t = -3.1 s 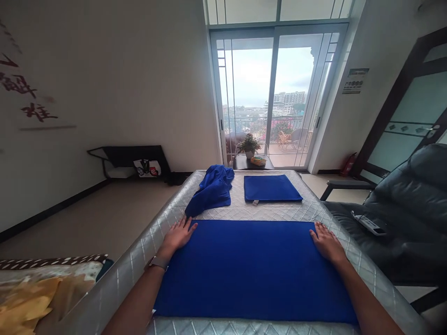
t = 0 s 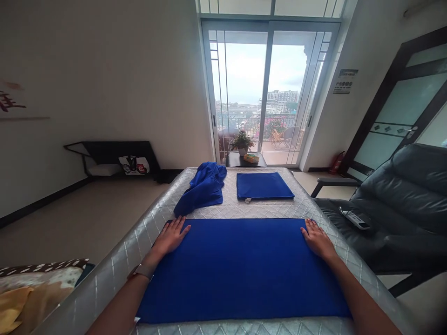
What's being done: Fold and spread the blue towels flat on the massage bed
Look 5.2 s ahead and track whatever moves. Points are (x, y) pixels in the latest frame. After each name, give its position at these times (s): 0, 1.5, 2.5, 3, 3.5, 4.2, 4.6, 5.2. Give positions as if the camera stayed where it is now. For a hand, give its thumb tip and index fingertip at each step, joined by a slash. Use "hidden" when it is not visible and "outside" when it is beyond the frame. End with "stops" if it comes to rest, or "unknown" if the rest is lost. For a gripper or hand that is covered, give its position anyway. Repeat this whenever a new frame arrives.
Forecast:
left hand: (187, 228)/(183, 217) (183, 225)/(179, 216) (246, 231)/(244, 219) (195, 224)/(191, 216) (191, 224)/(185, 215) (201, 221)/(191, 212) (245, 231)/(241, 219) (194, 227)/(189, 217)
right hand: (303, 229)/(306, 219) (243, 229)/(244, 218) (304, 228)/(306, 218) (304, 228)/(306, 218) (243, 229)/(244, 217) (303, 228)/(306, 219) (303, 228)/(306, 219) (250, 228)/(252, 217)

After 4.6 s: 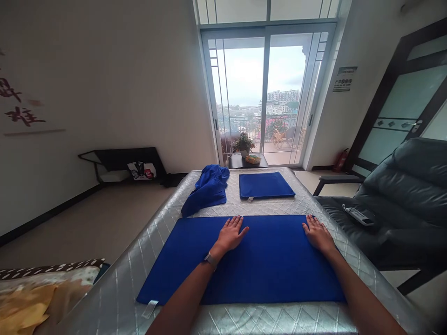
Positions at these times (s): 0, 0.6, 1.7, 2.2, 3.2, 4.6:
left hand: (248, 229)/(244, 218) (200, 226)/(196, 217) (251, 226)/(246, 216) (194, 225)/(189, 216) (196, 223)/(190, 217) (194, 227)/(189, 219)
right hand: (304, 225)/(307, 216) (252, 225)/(254, 215) (301, 225)/(304, 216) (301, 223)/(304, 215) (301, 225)/(304, 216) (242, 229)/(244, 219)

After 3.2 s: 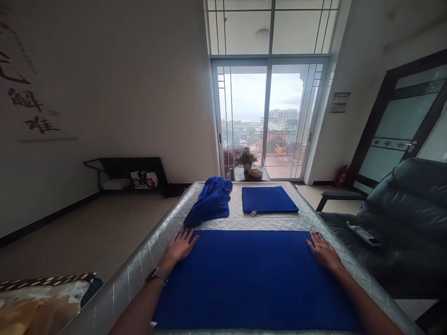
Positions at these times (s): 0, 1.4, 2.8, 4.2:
left hand: (198, 236)/(193, 229) (197, 240)/(191, 231) (198, 239)/(192, 230) (214, 238)/(209, 229)
right hand: (306, 242)/(309, 232) (246, 244)/(248, 233) (303, 238)/(304, 229) (311, 243)/(313, 232)

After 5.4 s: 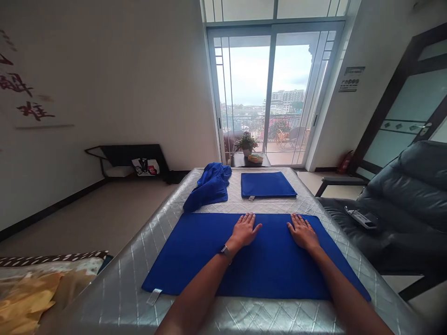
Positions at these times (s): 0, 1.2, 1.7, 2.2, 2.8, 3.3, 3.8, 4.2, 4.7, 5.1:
left hand: (259, 224)/(254, 215) (233, 224)/(231, 215) (193, 221)/(187, 213) (240, 223)/(237, 213) (237, 237)/(235, 224) (182, 246)/(180, 233) (240, 257)/(239, 238) (170, 267)/(175, 251) (234, 239)/(231, 224) (210, 251)/(206, 235)
right hand: (288, 224)/(291, 215) (263, 226)/(265, 216) (305, 225)/(308, 217) (306, 224)/(309, 216) (249, 236)/(253, 224) (313, 243)/(316, 231) (254, 252)/(257, 237) (331, 266)/(334, 251) (263, 241)/(264, 227) (287, 249)/(292, 234)

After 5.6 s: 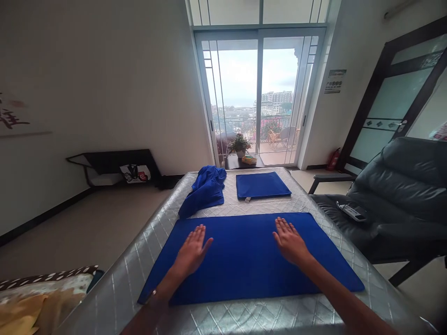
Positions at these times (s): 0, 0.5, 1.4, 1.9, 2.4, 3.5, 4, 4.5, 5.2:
blue towel with white tag: (247, 255) (247, 255) (249, 255) (251, 256) (250, 256) (206, 258) (214, 251) hidden hidden
left hand: (211, 241)/(205, 228) (206, 226)/(199, 219) (358, 286)/(353, 283) unknown
right hand: (275, 234)/(274, 221) (290, 223)/(293, 215) (312, 212)/(307, 215) (312, 212)/(308, 213) (304, 206)/(303, 205) (186, 221)/(184, 220) (219, 195)/(217, 194) (311, 198)/(308, 198) (341, 172)/(341, 170)

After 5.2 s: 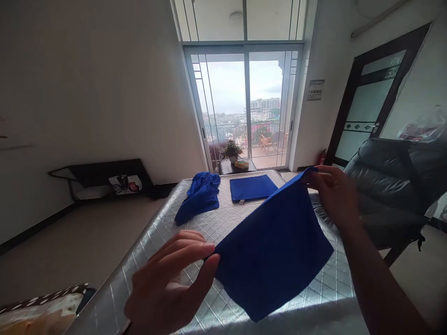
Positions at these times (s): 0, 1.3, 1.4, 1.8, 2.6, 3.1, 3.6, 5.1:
blue towel with white tag: (274, 247) (240, 253) (240, 253) (237, 257) (241, 213) (242, 240) stops
left hand: (213, 257)/(209, 252) (191, 282)/(193, 273) (191, 279)/(193, 273) (175, 283)/(178, 276) (187, 193)/(188, 190) (206, 265)/(210, 268) (201, 272)/(207, 269) (222, 273)/(217, 255)
right hand: (310, 171)/(312, 170) (290, 290)/(286, 297) (291, 287)/(283, 291) (299, 280)/(295, 274) (291, 181)/(292, 181) (286, 257)/(282, 259) (287, 264)/(285, 269) (268, 255)/(269, 240)

